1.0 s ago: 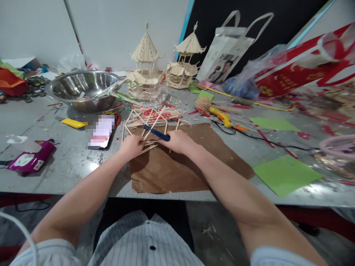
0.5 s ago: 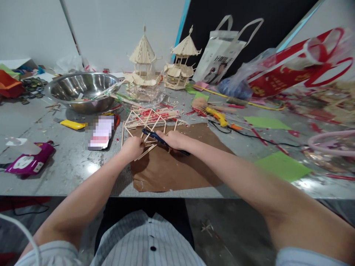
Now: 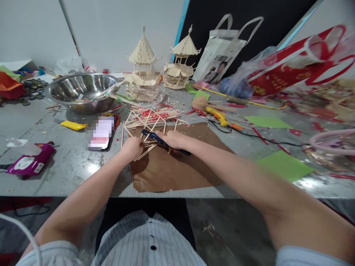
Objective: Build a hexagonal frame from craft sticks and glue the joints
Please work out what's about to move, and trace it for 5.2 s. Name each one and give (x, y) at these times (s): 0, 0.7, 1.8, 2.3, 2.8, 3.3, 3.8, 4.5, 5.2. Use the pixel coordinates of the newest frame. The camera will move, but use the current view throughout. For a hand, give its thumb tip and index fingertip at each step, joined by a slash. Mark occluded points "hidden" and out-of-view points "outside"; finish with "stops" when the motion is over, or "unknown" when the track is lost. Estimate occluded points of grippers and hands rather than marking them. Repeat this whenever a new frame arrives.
blue cutting pliers: (163, 143) (193, 124) (196, 132) stops
bundle of short wooden sticks: (143, 138) (144, 137) (147, 139) (145, 136) (150, 138) (156, 143) stops
thin wooden stick: hidden hidden (160, 111) (154, 139) (155, 141) (160, 140) stops
left hand: (143, 144)/(143, 149) (147, 139)/(147, 143) (153, 140)/(152, 143) (151, 135)/(151, 135) (153, 141)/(153, 140) (156, 148)/(158, 148) (158, 149)/(158, 153) stops
right hand: (155, 131)/(166, 147) (187, 123)/(198, 126) (164, 120)/(161, 118) (155, 148)/(149, 146) (153, 154)/(150, 153) (156, 145)/(154, 143) stops

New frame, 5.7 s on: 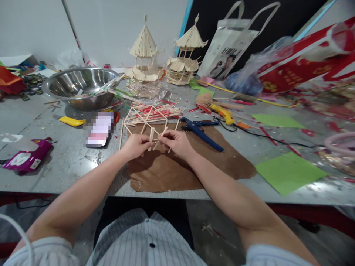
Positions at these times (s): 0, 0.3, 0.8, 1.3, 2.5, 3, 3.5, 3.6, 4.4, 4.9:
bundle of short wooden sticks: (151, 138) (144, 132) (143, 132) (148, 136) (154, 141) stops
thin wooden stick: (160, 138) (174, 132) (167, 130) stops
long thin wooden stick: (176, 127) (176, 127) (176, 127) (175, 138) (170, 123) (165, 123) stops
left hand: (153, 144)/(152, 148) (147, 136)/(146, 143) (148, 135)/(147, 141) (153, 141)/(152, 144) (155, 147)/(156, 149) stops
right hand: (159, 138)/(158, 138) (169, 131)/(165, 127) (170, 133)/(167, 131) (173, 138)/(176, 142) (161, 140)/(160, 140) (158, 142)/(155, 141) (157, 144)/(154, 142) (156, 144)/(153, 143) (154, 144)/(153, 144) (155, 142)/(152, 140)

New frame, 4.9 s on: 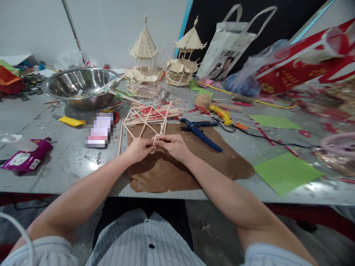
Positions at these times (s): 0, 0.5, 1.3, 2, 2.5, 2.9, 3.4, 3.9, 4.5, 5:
long thin wooden stick: (165, 123) (169, 141) (173, 131) (165, 125) (164, 125) (165, 125) (165, 125) (165, 125) (168, 124) (169, 124)
right hand: (155, 142)/(152, 140) (173, 131)/(166, 128) (170, 134)/(176, 128) (158, 142)/(157, 139) (157, 145)/(156, 140) (156, 146)/(154, 141) (155, 145)/(153, 142) (155, 145)/(155, 145) stops

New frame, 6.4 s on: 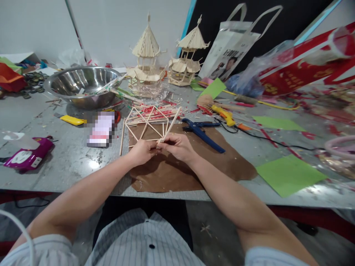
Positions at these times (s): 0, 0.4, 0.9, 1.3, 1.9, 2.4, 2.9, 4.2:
blue cutting pliers: (199, 132) (199, 132) (199, 129) (199, 126) (198, 108) (194, 111) (200, 116) (166, 135)
bundle of short wooden sticks: (160, 142) (149, 132) (146, 132) (146, 131) (148, 131) (148, 132) (152, 138) (145, 132)
long thin wooden stick: (172, 124) (150, 110) (145, 108) (145, 107) (148, 108) (147, 108) (155, 112) (165, 119)
left hand: (159, 151)/(161, 153) (154, 140)/(152, 142) (150, 137)/(149, 138) (151, 137)/(152, 135) (152, 139)/(154, 138) (153, 140)/(153, 141) (156, 144)/(156, 145) (145, 137)/(143, 139)
right hand: (158, 146)/(157, 146) (178, 126)/(180, 118) (194, 134)/(203, 132) (199, 128)/(202, 127) (193, 121)/(196, 122) (192, 122)/(184, 120) (188, 135)/(177, 122) (168, 145)/(167, 128)

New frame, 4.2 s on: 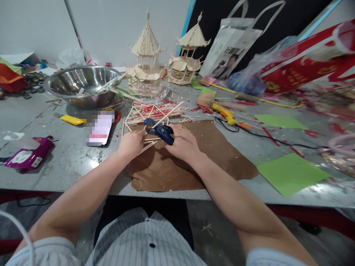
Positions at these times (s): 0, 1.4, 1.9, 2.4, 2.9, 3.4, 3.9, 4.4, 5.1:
blue cutting pliers: (165, 134) (166, 136) (166, 135) (166, 135) (166, 134) (170, 141) (170, 144) stops
bundle of short wooden sticks: (145, 131) (145, 133) (145, 133) (145, 132) (145, 132) (151, 139) stops
long thin wooden stick: (165, 117) (161, 117) (162, 117) (162, 118) (161, 116) (160, 124) hidden hidden hidden
left hand: (145, 136)/(143, 139) (148, 142)/(145, 146) (148, 141)/(145, 145) (148, 141)/(145, 145) (149, 141)/(146, 146) (154, 143)/(150, 151) (154, 146)/(149, 154) stops
right hand: (168, 144)/(167, 127) (164, 141)/(167, 134) (170, 141)/(167, 132) (163, 138)/(168, 135) (162, 138)/(169, 136) (163, 129)/(174, 149) (161, 131)/(173, 151) stops

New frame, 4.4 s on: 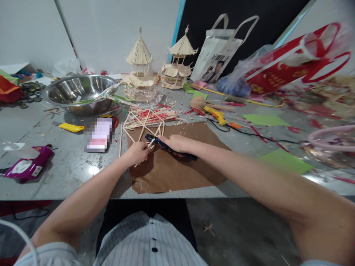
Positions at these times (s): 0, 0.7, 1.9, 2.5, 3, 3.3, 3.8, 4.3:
blue cutting pliers: (166, 146) (166, 146) (189, 125) (192, 129) stops
bundle of short wooden sticks: (150, 144) (150, 144) (143, 137) (144, 137) (142, 136) (141, 136) (144, 135) (148, 137)
long thin wooden stick: hidden hidden hidden hidden hidden (161, 110) (148, 136) (153, 135)
left hand: (152, 149)/(148, 157) (152, 149)/(148, 157) (149, 139)/(147, 141) (149, 140)/(149, 143) (148, 139)/(147, 141) (147, 137)/(145, 139) (149, 138)/(150, 138) (152, 142)/(153, 141)
right hand: (157, 135)/(169, 153) (157, 134)/(170, 153) (179, 124)/(182, 121) (150, 102)/(156, 109) (152, 104)/(155, 109) (161, 109)/(160, 112) (151, 145)/(149, 143) (153, 146)/(151, 145)

